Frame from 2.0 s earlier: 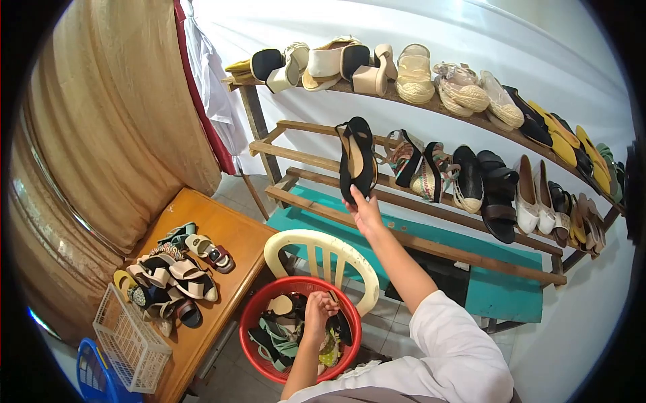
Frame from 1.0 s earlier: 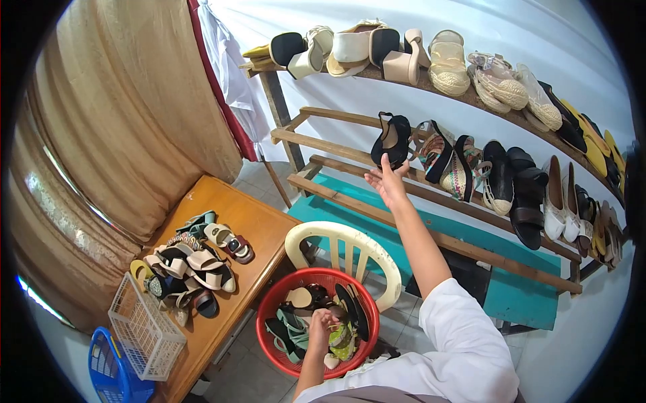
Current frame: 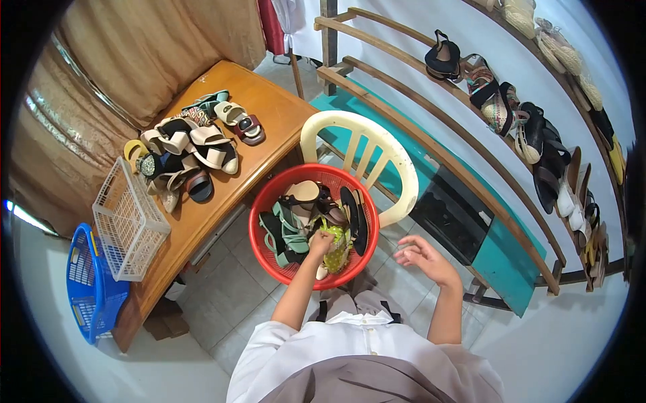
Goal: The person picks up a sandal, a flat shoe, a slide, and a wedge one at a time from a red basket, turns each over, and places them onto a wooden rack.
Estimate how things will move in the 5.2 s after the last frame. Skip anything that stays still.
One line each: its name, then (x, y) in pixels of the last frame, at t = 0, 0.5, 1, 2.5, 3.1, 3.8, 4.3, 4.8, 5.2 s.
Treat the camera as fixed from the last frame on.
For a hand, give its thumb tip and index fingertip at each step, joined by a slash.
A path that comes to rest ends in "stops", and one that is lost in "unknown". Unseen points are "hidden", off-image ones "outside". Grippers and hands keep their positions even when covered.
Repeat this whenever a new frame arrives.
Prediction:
brown slides with gold chain: (322, 206) (323, 204) (328, 211) (316, 226) (372, 108) (405, 36) (413, 39) stops
left hand: (333, 233)/(329, 234) (340, 208)/(337, 216) (328, 216)/(330, 223) (323, 245)/(322, 230) (310, 231)/(319, 223) (291, 217)/(298, 217) (287, 213)/(294, 212) (286, 218)/(293, 218) (279, 238)/(286, 237)
right hand: (406, 253)/(401, 244) (428, 252)/(422, 246) (398, 224)/(389, 220) (341, 291)/(342, 258) (381, 172)/(379, 154) (397, 43)/(400, 48) (403, 38)/(404, 46) (398, 45)/(412, 57) (393, 53)/(414, 64)

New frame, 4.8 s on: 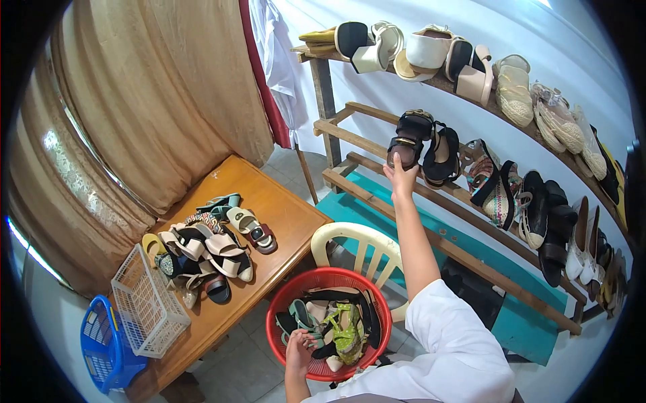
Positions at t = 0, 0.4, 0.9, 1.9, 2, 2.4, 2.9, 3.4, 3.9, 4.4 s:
left hand: (298, 333)/(305, 332) (292, 350)/(298, 348) (296, 377)/(303, 374) (314, 394)/(319, 392) (316, 394)/(321, 391) (326, 378)/(331, 377) (312, 347)/(317, 348) (288, 346)/(293, 348) (300, 353)/(306, 354) (309, 347)/(313, 348)
right hand: (395, 155)/(411, 161) (389, 169)/(413, 170) (381, 302)/(385, 283) (398, 351)/(396, 350) (400, 347)/(399, 347) (419, 341)/(416, 340) (417, 343)/(414, 342) (369, 341)/(380, 333) (365, 332)/(380, 325) (370, 339)/(372, 338)

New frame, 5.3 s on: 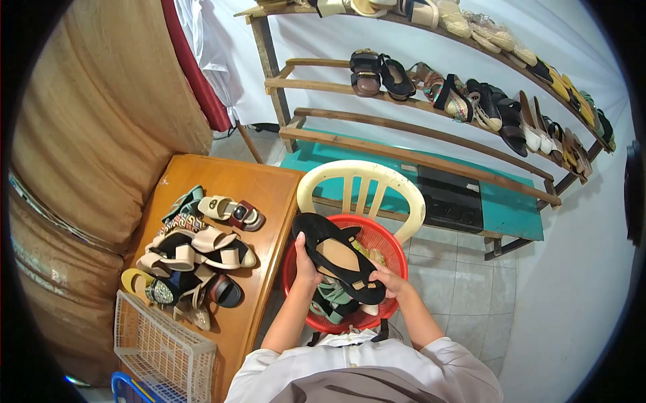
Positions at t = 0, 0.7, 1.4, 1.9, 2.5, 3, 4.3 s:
black cross-strap flat sandals: (339, 259) (310, 207) (327, 72) (335, 68) stops
left hand: (298, 233)/(322, 228) (261, 209)/(269, 192) (279, 252)/(289, 248) (282, 260)/(292, 258) (287, 259)/(297, 258) (315, 278)/(320, 281) (371, 277)/(363, 284)
right hand: (368, 279)/(357, 260) (342, 244)/(339, 236) (320, 88)/(320, 88) (328, 79)/(326, 86) (328, 143)/(328, 148) (381, 284)/(378, 285) (437, 281)/(433, 280)

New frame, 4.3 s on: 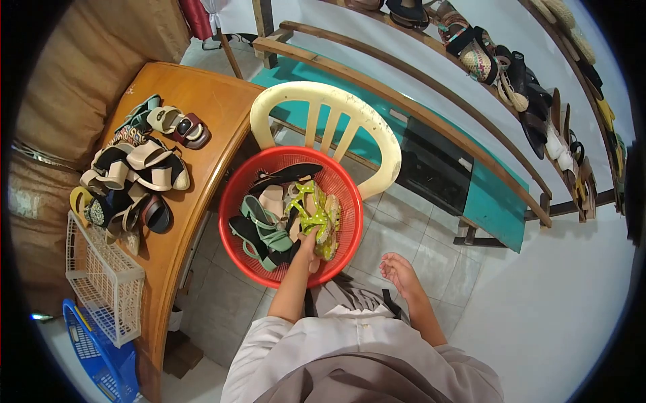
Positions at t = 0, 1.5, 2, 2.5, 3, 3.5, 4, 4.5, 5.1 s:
mint green heeled sandal: (266, 224) (266, 224) (263, 224) (267, 229) (307, 236) (331, 233) (337, 235) (315, 235) (304, 239)
mint green heeled sandal: (251, 241) (251, 241) (251, 241) (251, 241) (251, 241) (251, 237) (271, 239) (292, 250) (271, 247)
left hand: (319, 228)/(311, 233) (315, 249)/(307, 232) (278, 242)/(258, 242) (274, 238)/(268, 243) (295, 260)/(289, 257) (272, 247)/(252, 255) (278, 246)/(280, 248) (301, 272)/(286, 249) (289, 273)/(279, 249)
right hand: (388, 262)/(384, 260) (386, 258)/(382, 257) (379, 256)/(374, 255) (354, 257)/(351, 255) (309, 249)/(305, 246) (336, 249)/(331, 239) (347, 252)/(342, 246) (326, 256)/(321, 228) (319, 264)/(308, 229)

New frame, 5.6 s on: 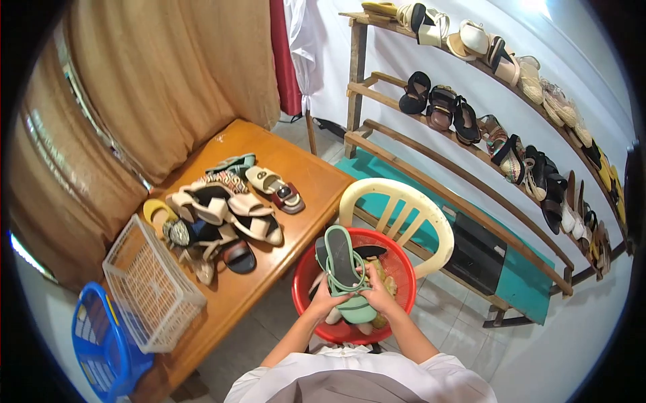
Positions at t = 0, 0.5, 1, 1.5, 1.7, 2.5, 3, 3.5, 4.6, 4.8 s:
mint green heeled sandal: (345, 274) (326, 236) (351, 199) (363, 111) (376, 85) (391, 69) stops
mint green heeled sandal: (326, 264) (312, 215) (336, 177) (352, 105) (360, 100) (383, 86) stops
left hand: (353, 295)/(340, 269) (318, 254)/(316, 226) (335, 220)/(336, 203) (354, 126)/(347, 115) (368, 94)/(363, 88) (388, 69)/(384, 74) (390, 69)/(385, 78) (385, 72)/(380, 79) (340, 197)/(341, 197) (324, 277)/(323, 279)
right hand: (354, 291)/(357, 270) (323, 264)/(327, 250) (350, 228)/(354, 212) (363, 126)/(364, 126) (377, 94)/(371, 99) (388, 72)/(387, 79) (393, 72)/(389, 79) (391, 76)/(391, 89) (383, 247)/(378, 248) (376, 306)/(371, 309)

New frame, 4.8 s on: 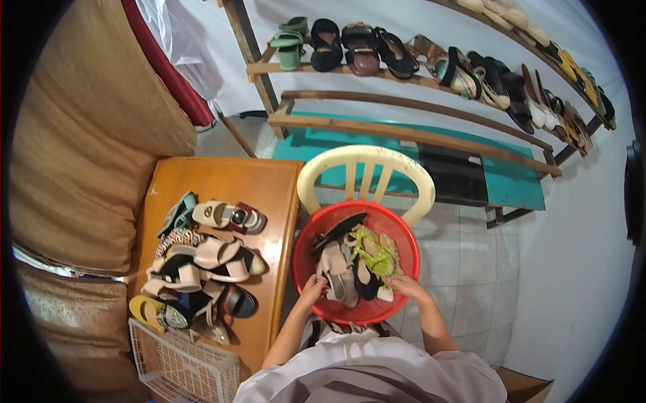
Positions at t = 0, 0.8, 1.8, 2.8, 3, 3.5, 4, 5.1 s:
lime polka-dot wedge: (371, 253) (371, 254) (345, 291) (331, 304) (334, 309) (413, 304) (525, 285) (555, 197)
lime polka-dot wedge: (390, 262) (390, 262) (383, 262) (379, 284) (379, 312) (451, 324) (541, 307) (573, 215)
left hand: (324, 280)/(324, 281) (351, 297)/(351, 300) (353, 303)/(354, 299) (342, 327)/(342, 315) (353, 342)/(348, 324) (425, 355)/(413, 328) (523, 332)/(519, 302) (565, 223)/(558, 211)
right hand: (388, 280)/(385, 283) (378, 270)/(390, 262) (379, 278)/(401, 266) (385, 311)/(389, 291) (389, 348)/(397, 318) (441, 365)/(453, 337) (526, 340)/(540, 319) (572, 236)/(572, 226)

